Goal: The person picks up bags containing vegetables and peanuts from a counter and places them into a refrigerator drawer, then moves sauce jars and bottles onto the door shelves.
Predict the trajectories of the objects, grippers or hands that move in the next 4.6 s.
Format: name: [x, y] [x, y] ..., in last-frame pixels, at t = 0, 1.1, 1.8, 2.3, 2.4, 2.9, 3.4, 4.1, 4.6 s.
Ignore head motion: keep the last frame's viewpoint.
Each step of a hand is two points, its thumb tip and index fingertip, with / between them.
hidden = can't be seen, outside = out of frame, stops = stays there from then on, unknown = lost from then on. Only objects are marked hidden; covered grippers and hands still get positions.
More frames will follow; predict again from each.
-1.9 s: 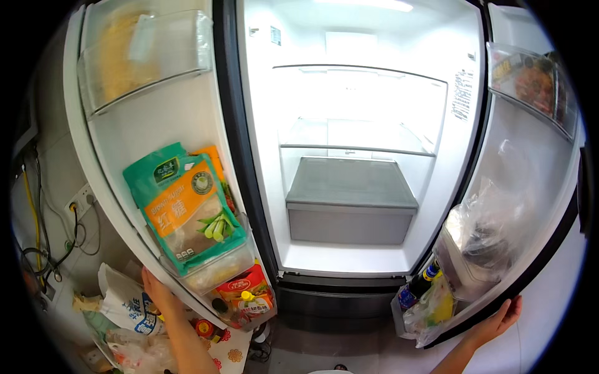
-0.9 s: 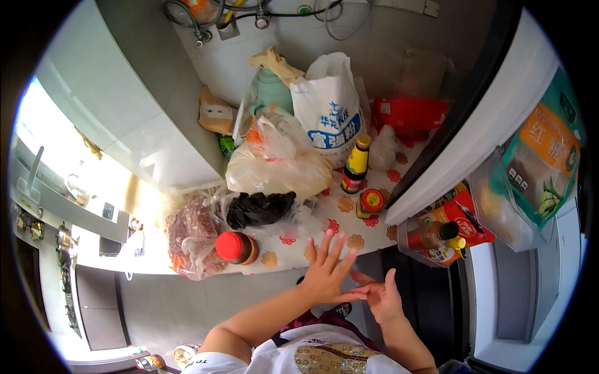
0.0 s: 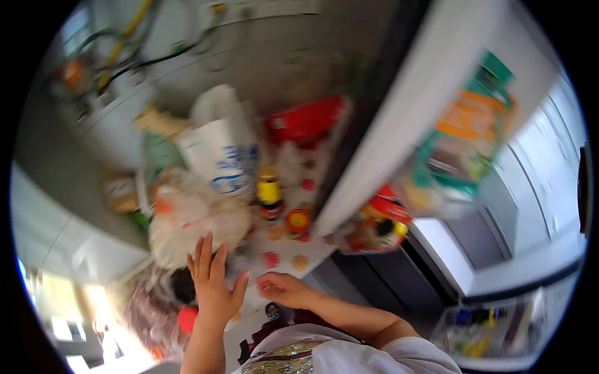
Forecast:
gray refrigerator drawer: [477, 238] [473, 224] [479, 231] [479, 232] [477, 233] [469, 231] [471, 237] [453, 255] [453, 255]
left hand: [244, 274]/[225, 244] [449, 239]/[443, 219] [451, 247]/[460, 229] [454, 251]/[467, 238] [453, 252]/[465, 240] [444, 254]/[451, 250] [451, 250]/[459, 245] [399, 288]/[410, 266] [220, 287]/[185, 257]
right hand: [262, 294]/[257, 285] [484, 223]/[478, 217] [471, 268]/[467, 260] [467, 274]/[463, 265] [465, 274]/[462, 266] [470, 276]/[461, 270] [465, 276]/[455, 270] [430, 288]/[421, 286] [247, 270]/[245, 245]

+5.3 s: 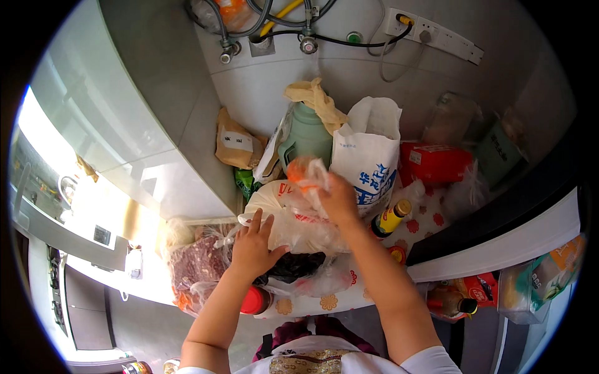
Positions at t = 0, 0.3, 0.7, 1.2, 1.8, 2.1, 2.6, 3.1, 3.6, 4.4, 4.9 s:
clear plastic bag with orange print: [309, 187] [336, 186] [344, 208] [333, 221] [330, 219] [333, 230] [324, 273] [315, 283] [317, 298] [302, 295] [313, 270]
knotted white bag of pale food with red lettering: [290, 223] [290, 223] [290, 223] [290, 223] [290, 223] [290, 223] [290, 223] [290, 223] [290, 223] [287, 199] [305, 157]
left hand: [284, 248]/[269, 216] [286, 236]/[262, 200] [319, 200]/[314, 192] [279, 200]/[251, 147] [283, 180]/[273, 178] [296, 193]/[294, 205] [251, 246]/[279, 263] [231, 268]/[264, 259] [245, 289]/[276, 285] [242, 279]/[273, 276] [240, 225]/[263, 225]
right hand: [318, 190]/[322, 169] [361, 170]/[364, 156] [378, 201]/[373, 198] [400, 222]/[396, 220] [405, 229]/[413, 220] [346, 258]/[350, 249] [327, 287]/[323, 272] [341, 294]/[332, 280] [331, 337]/[314, 316] [292, 181]/[293, 171] [394, 107]/[378, 82]

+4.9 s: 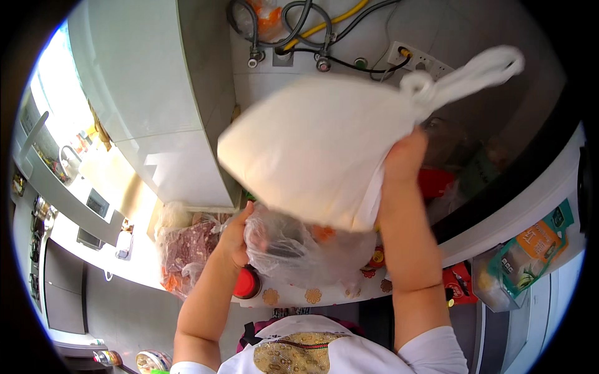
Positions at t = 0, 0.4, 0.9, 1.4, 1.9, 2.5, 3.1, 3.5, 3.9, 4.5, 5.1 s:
clear plastic bag with orange print: [309, 252] [298, 260] [295, 257] [308, 249] [346, 315] outside outside [519, 360] [508, 331] [485, 323] [489, 323]
knotted white bag of pale food with red lettering: [318, 150] [305, 246] [294, 246] [308, 240] [343, 306] outside outside hidden [508, 335] [483, 324] [486, 319]
left hand: [249, 205]/[269, 208] [279, 238]/[269, 219] [275, 233]/[271, 226] [268, 207]/[269, 197] [340, 263]/[353, 242] [396, 364]/[414, 350] unknown
right hand: [389, 118]/[380, 100] [301, 233]/[298, 218] [304, 239]/[306, 214] [382, 240]/[376, 242] [317, 274]/[334, 193] [394, 363]/[420, 351] [461, 372]/[474, 361] unknown

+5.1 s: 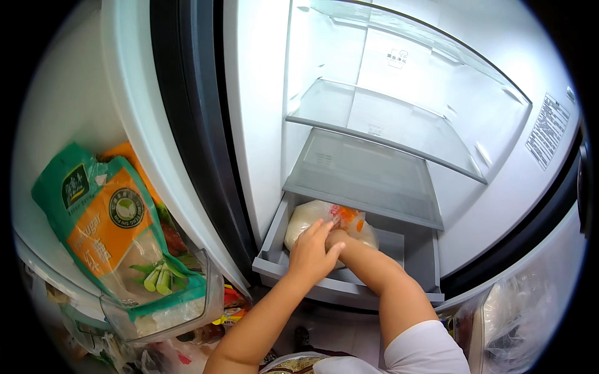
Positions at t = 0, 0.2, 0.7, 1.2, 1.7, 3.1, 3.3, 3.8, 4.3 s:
clear plastic bag with orange print: [332, 229] [327, 232] [324, 233] [348, 231] [270, 295] hidden hidden hidden hidden
left hand: [339, 244]/[327, 223] [324, 290]/[319, 269] [277, 337]/[270, 322] [263, 346]/[256, 335] outside outside/[126, 368] outside/[136, 367] outside outside
right hand: [324, 254]/[324, 248] [325, 249]/[328, 242] [329, 238]/[342, 237] [337, 241]/[334, 234] [288, 340]/[281, 326] [137, 361]/[137, 355] [133, 367]/[125, 353] outside/[151, 373] [156, 345]/[146, 335]

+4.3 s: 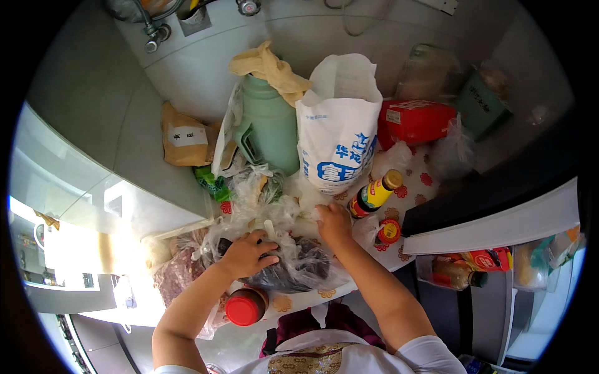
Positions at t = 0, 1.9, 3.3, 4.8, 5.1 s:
clear bag of dark vegetables: [285, 265] [389, 308] [275, 275] [278, 271] [278, 271]
clear bag of green vegetables and ginger: [259, 189] hidden [249, 192] [243, 171] [221, 191]
small clear bag with green stalks: [304, 223] hidden hidden [274, 216] [274, 216]
left hand: [275, 261]/[274, 247] [505, 302]/[502, 271] [284, 270]/[283, 250] [234, 193]/[232, 167] [201, 217]/[211, 200]
right hand: [318, 222]/[318, 205] [522, 278]/[521, 276] [263, 200]/[260, 190] [282, 195]/[276, 182] [279, 252]/[271, 241]

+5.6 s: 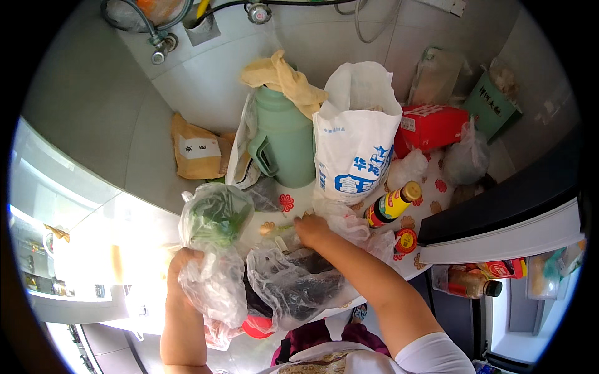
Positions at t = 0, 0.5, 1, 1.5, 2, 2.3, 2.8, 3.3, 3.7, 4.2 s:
clear bag of green vegetables and ginger: [215, 224] [213, 219] [409, 305] [545, 321] hidden hidden hidden [560, 255] [565, 233] [557, 232]
small clear bag with green stalks: [290, 234] [309, 175] [453, 323] hidden hidden hidden hidden [563, 274] [565, 252] [563, 258]
left hand: [202, 258]/[212, 239] [199, 256]/[211, 236] [404, 345]/[404, 312] [526, 345]/[540, 320] unknown
right hand: [302, 233]/[301, 226] [336, 189]/[343, 158] [418, 358]/[449, 334] unknown

